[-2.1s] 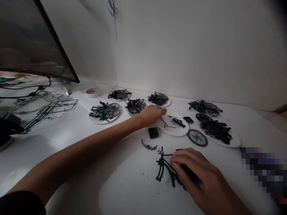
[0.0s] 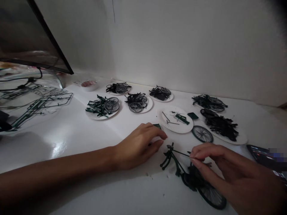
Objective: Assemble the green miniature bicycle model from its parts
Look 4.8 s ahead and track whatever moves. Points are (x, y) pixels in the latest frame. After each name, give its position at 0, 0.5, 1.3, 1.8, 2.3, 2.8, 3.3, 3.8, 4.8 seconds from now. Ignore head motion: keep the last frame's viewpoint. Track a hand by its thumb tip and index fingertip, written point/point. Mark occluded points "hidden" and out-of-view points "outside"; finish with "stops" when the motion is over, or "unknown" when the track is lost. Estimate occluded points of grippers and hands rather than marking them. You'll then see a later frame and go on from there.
green miniature bicycle frame with rear wheel: (191, 176) (193, 184) (192, 189) (193, 189) (192, 189) (192, 189) (192, 189) (194, 194) (194, 198)
tiny silver clip: (190, 157) (178, 159) (174, 161) (175, 162) (178, 165) (177, 165) (177, 164) (178, 168) (179, 173)
left hand: (163, 142)/(167, 139) (168, 158)/(171, 155) (169, 161)/(171, 160) (171, 164)/(172, 160) (173, 164)/(175, 165) (172, 164)/(174, 164) (172, 164)/(174, 164) (175, 169)/(175, 170) (173, 170)/(177, 174)
right hand: (194, 159)/(199, 156) (183, 157)/(184, 160) (179, 161)/(182, 165) (180, 161)/(183, 165) (181, 164)/(188, 163) (181, 165)/(187, 164) (183, 166)/(185, 160) (181, 166)/(190, 166) (179, 169)/(188, 172)

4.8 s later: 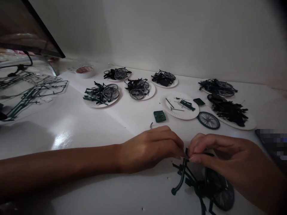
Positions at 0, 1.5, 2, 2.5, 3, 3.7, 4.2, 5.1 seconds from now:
green miniature bicycle frame with rear wheel: (203, 183) (210, 189) (208, 191) (203, 184) (204, 176) (204, 180) (203, 179) (203, 182)
small black-handled screwdriver: hidden (208, 149) (209, 146) (213, 120) (216, 95) (218, 99) (199, 101) (206, 101)
green miniature fork piece: (187, 105) (187, 105) (187, 105) (187, 105) (187, 105) (194, 107) (189, 107) (196, 106)
tiny silver clip: (186, 158) (188, 166) (184, 163) (184, 164) (186, 166) (185, 169) stops
left hand: (179, 156)/(184, 160) (190, 166)/(184, 156) (186, 162)/(189, 157) (190, 161)/(191, 159) (192, 164)/(191, 159) (194, 169)/(191, 163) (194, 169)/(191, 164) (193, 171)/(191, 163)
right hand: (185, 154)/(194, 157) (219, 139)/(214, 131) (203, 151)/(196, 146) unknown

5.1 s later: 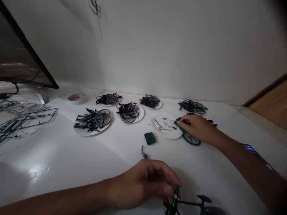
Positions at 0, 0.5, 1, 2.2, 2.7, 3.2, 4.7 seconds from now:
green miniature bicycle frame with rear wheel: (191, 206) outside (189, 205) (185, 205) (185, 206) (185, 207) (184, 204)
small black-handled screwdriver: (184, 122) (232, 150) (210, 193) hidden hidden (194, 193) (185, 188)
tiny silver clip: (176, 196) (174, 187) (169, 175) (169, 176) (169, 176) (169, 178) (168, 180)
left hand: (181, 195)/(180, 187) (175, 182)/(174, 176) (170, 173)/(168, 167) (171, 173)/(165, 163) (171, 173)/(164, 164) (173, 175)/(165, 166) (172, 176)/(161, 168)
right hand: (177, 122)/(180, 123) (215, 146)/(204, 141) (213, 202)/(203, 193) unknown

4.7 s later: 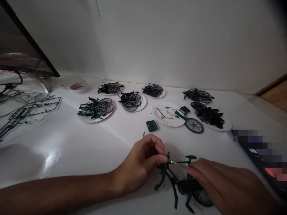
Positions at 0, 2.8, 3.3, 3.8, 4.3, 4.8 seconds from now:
green miniature bicycle frame with rear wheel: (183, 181) (204, 182) (203, 180) (201, 179) (178, 162) (182, 175)
small black-handled screwdriver: (185, 167) hidden hidden (181, 184) (225, 157) (198, 175)
left hand: (172, 157)/(162, 151) (176, 184)/(179, 194) unknown

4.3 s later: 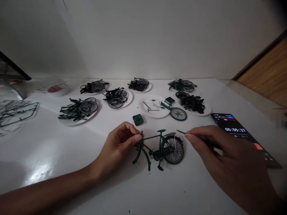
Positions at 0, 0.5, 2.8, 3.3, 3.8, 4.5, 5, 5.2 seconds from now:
green miniature bicycle frame with rear wheel: (159, 149) (160, 160) (171, 148) (166, 179) (172, 145) (167, 160) (159, 150) (156, 147)
small black-handled screwdriver: (197, 137) (174, 158) hidden (165, 166) (161, 156) (155, 159) (168, 148) hidden
left hand: (143, 135)/(135, 136) (148, 144)/(140, 143) (144, 167)/(134, 180) (155, 158)/(143, 153) (144, 156)/(141, 159) (142, 160)/(136, 169) (141, 137)/(132, 135) (137, 127)/(132, 127)
right hand: (189, 134)/(190, 137) (175, 157)/(170, 150) unknown

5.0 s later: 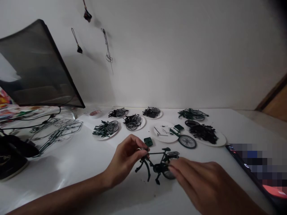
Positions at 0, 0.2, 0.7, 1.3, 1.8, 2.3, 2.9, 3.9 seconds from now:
green miniature bicycle frame with rear wheel: (159, 164) (159, 164) (160, 172) (164, 166) (166, 157) (167, 155) (168, 153) (169, 155)
left hand: (146, 150)/(141, 148) (145, 144)/(142, 144) (148, 157)/(146, 153) (141, 155)/(142, 154) (141, 150)/(142, 151) (142, 148)/(133, 154) (139, 147)/(131, 152) (132, 141)/(126, 146)
right hand: (180, 167)/(174, 173) (186, 153)/(181, 150) (174, 158)/(169, 144) (171, 164)/(168, 155) (174, 156)/(171, 149) (173, 156)/(172, 145) (178, 154)/(177, 147) (176, 156)/(175, 148)

